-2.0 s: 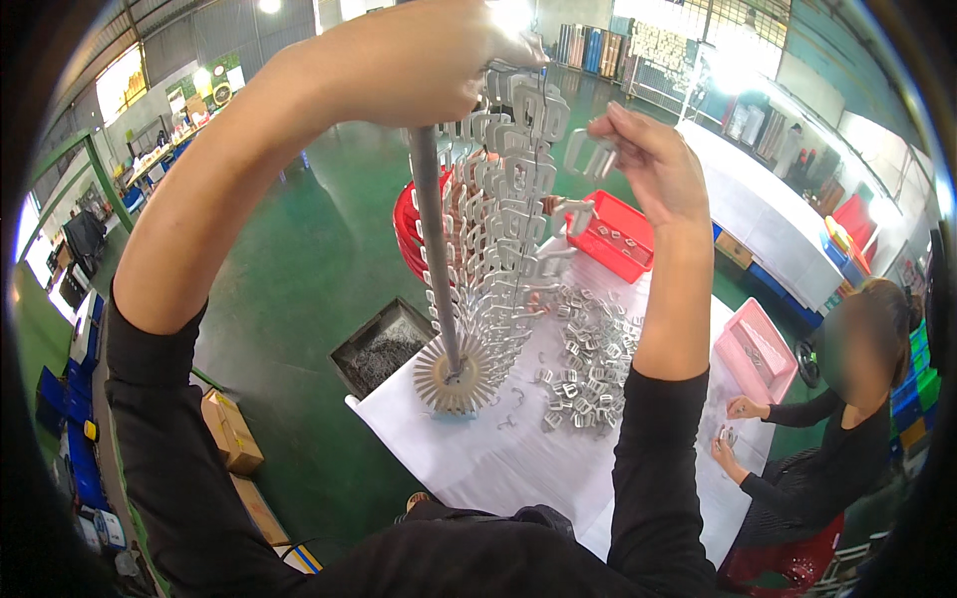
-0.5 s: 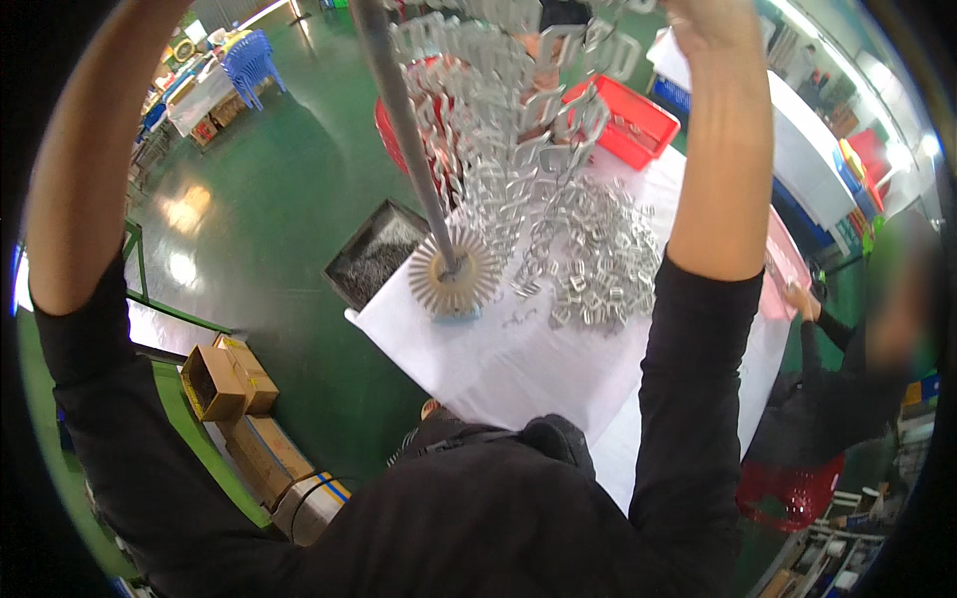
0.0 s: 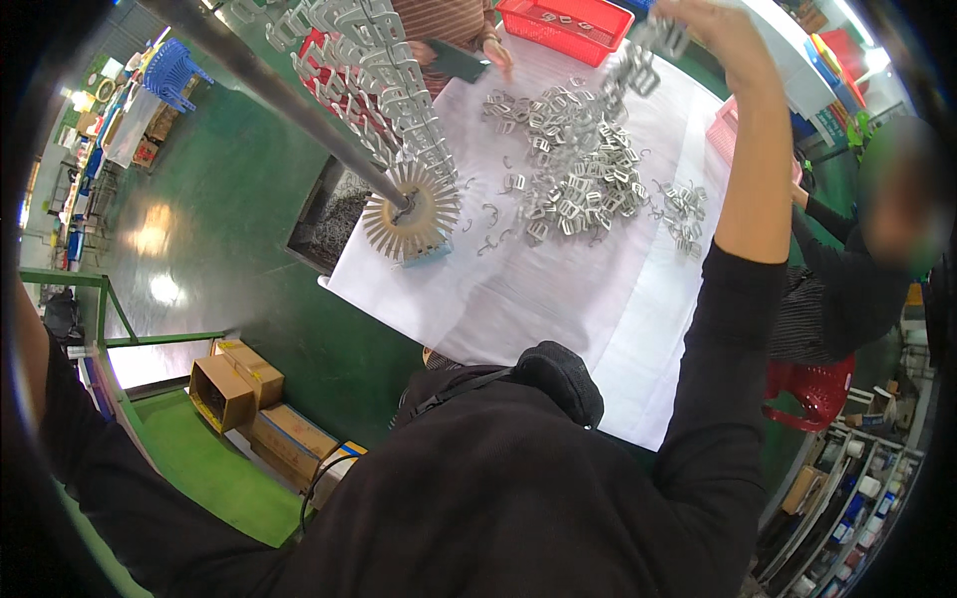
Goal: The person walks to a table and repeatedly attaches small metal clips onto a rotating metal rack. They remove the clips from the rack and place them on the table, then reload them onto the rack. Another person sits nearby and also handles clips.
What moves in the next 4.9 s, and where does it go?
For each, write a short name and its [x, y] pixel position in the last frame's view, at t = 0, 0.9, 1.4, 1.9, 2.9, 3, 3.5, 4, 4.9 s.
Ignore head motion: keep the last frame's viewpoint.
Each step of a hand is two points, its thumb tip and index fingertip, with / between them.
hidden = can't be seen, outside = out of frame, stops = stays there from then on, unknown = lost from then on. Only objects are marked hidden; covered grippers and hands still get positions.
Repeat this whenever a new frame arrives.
metal rack pole with slotted disc: [201, 88] [153, 62] [146, 75] [162, 63] [158, 81] [191, 63] hidden hidden [147, 60]
strings of silver buckles: [396, 82] outside outside outside [426, 17] [446, 22] [460, 70] outside [569, 119]

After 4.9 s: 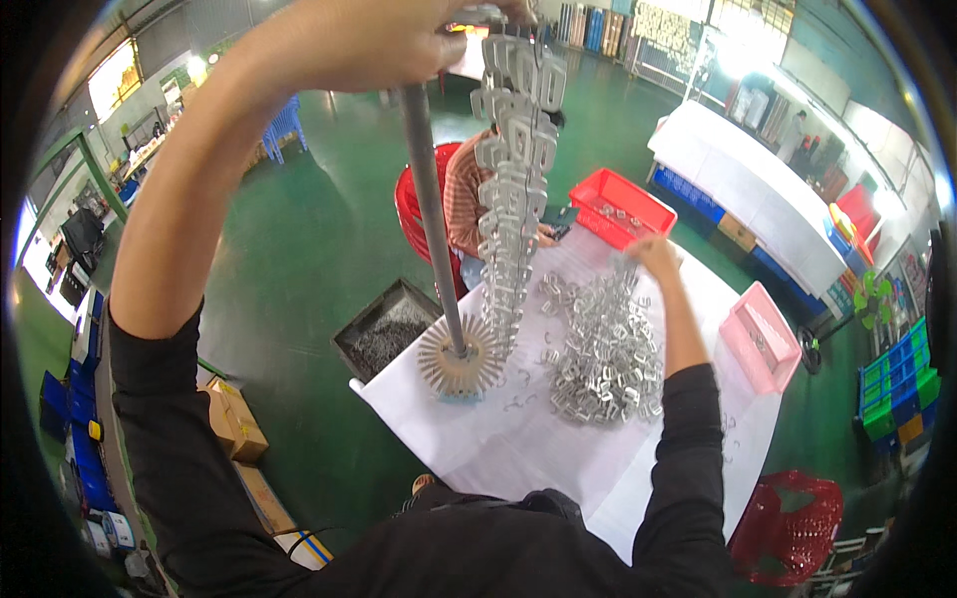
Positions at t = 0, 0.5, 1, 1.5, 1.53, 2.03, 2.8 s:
metal rack pole with slotted disc: [426, 187] [412, 183] [425, 204] [414, 206] [413, 203] [428, 200] [413, 207]
strings of silver buckles: [516, 194] [516, 194] [519, 207] [568, 235] [568, 233] [558, 243] [544, 243]
left hand: [449, 46]/[494, 30] [449, 44]/[502, 24] [464, 46]/[522, 40] [444, 37]/[538, 18] [442, 38]/[538, 17] [487, 58]/[498, 56] [472, 51]/[489, 32]
right hand: [620, 244]/[626, 249] [602, 102]/[600, 90] [539, 52]/[524, 61] [631, 112]/[611, 120] [630, 111]/[610, 117] [550, 54]/[546, 61] [530, 56]/[538, 58]

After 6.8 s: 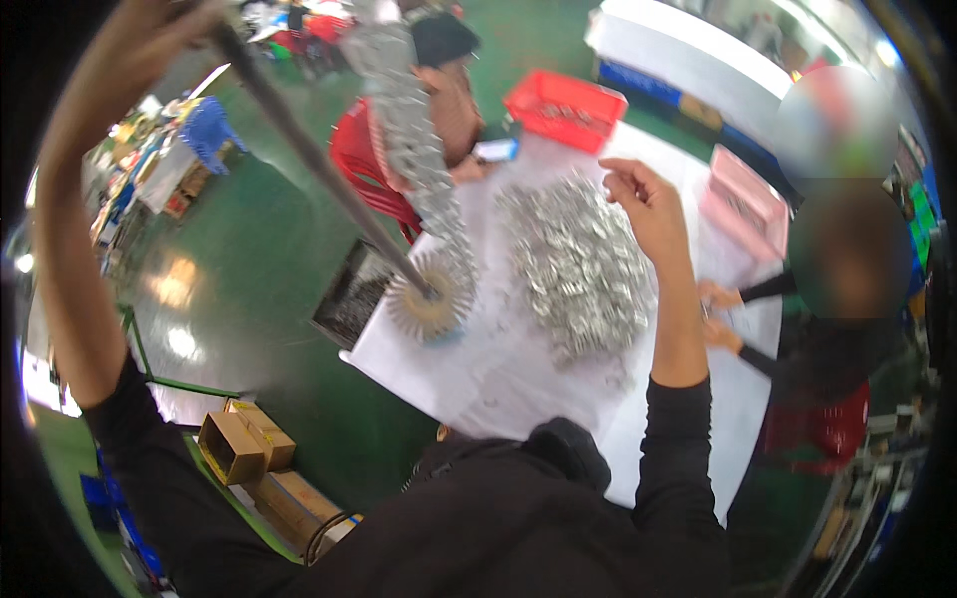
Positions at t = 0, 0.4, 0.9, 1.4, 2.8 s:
metal rack pole with slotted disc: hidden [264, 160] [266, 144] [290, 122] [306, 183]
strings of silver buckles: [419, 157] [419, 130] [447, 123] [477, 132] [620, 239]
right hand: [598, 183]/[592, 171] outside outside outside [659, 146]/[670, 136]

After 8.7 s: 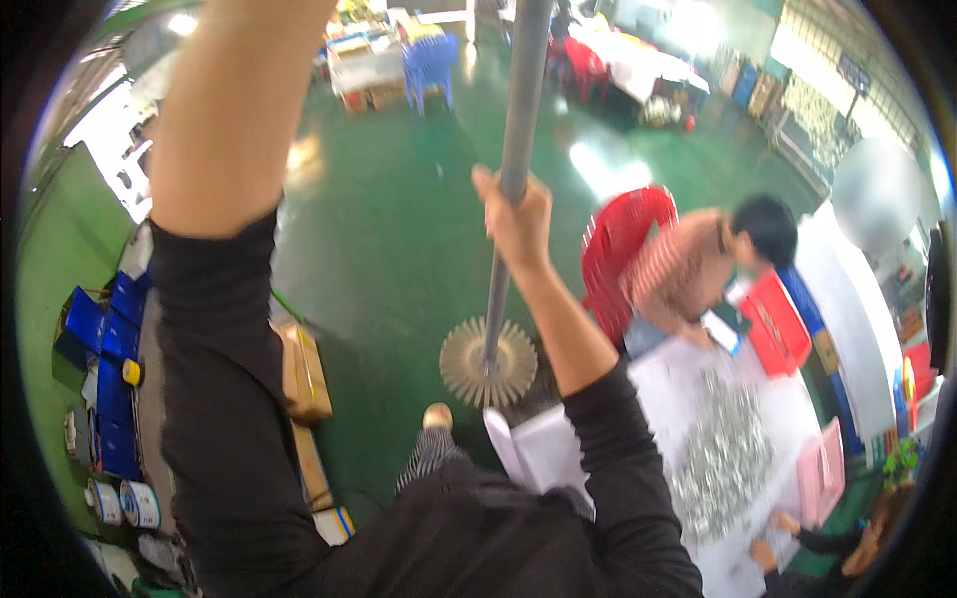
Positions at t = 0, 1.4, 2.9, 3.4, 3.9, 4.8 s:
metal rack pole with slotted disc: [513, 187] [257, 173] hidden hidden hidden hidden
light blue pad: hidden hidden [610, 446] [612, 451] [573, 445] [593, 446]
right hand: [477, 175]/[491, 201] [411, 254]/[413, 252] [626, 502]/[647, 509] [645, 464]/[663, 460] [644, 484]/[659, 486] [645, 520]/[662, 527]

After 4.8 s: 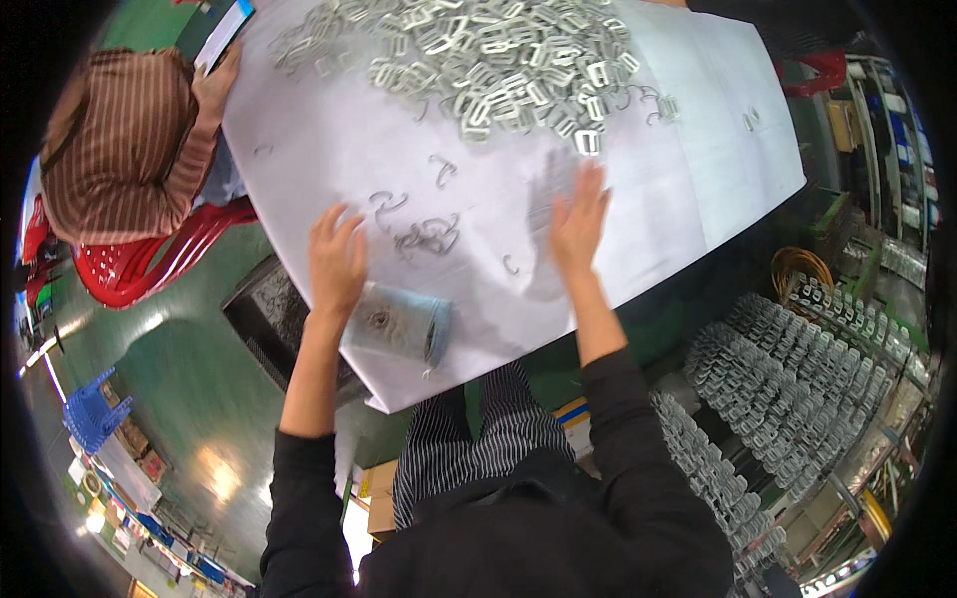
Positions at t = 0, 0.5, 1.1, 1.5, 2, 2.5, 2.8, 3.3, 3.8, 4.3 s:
light blue pad: [396, 324] [396, 324] [394, 356] [370, 443] [359, 450] [421, 313] [427, 304] [436, 286] [411, 291] [411, 291]
pile of silver buckles: [493, 57] [493, 57] [493, 57] [493, 57] [493, 57] [493, 57] [493, 57] [493, 57] [493, 57] [481, 2]
left hand: [360, 234]/[358, 219] [318, 312]/[312, 294] [348, 334]/[345, 340] [329, 427]/[330, 429] [324, 429]/[323, 427] [401, 287]/[373, 244] [386, 311]/[399, 252] [422, 270]/[408, 226] [498, 190]/[433, 145] [538, 114]/[502, 56]
right hand: [555, 196]/[580, 166] [616, 152]/[622, 126] [424, 201]/[443, 159] [303, 321]/[296, 289] [331, 353]/[324, 324] [613, 470]/[641, 449] [652, 560]/[683, 553] [716, 522]/[724, 517] [595, 214]/[614, 161] [545, 80]/[580, 30]

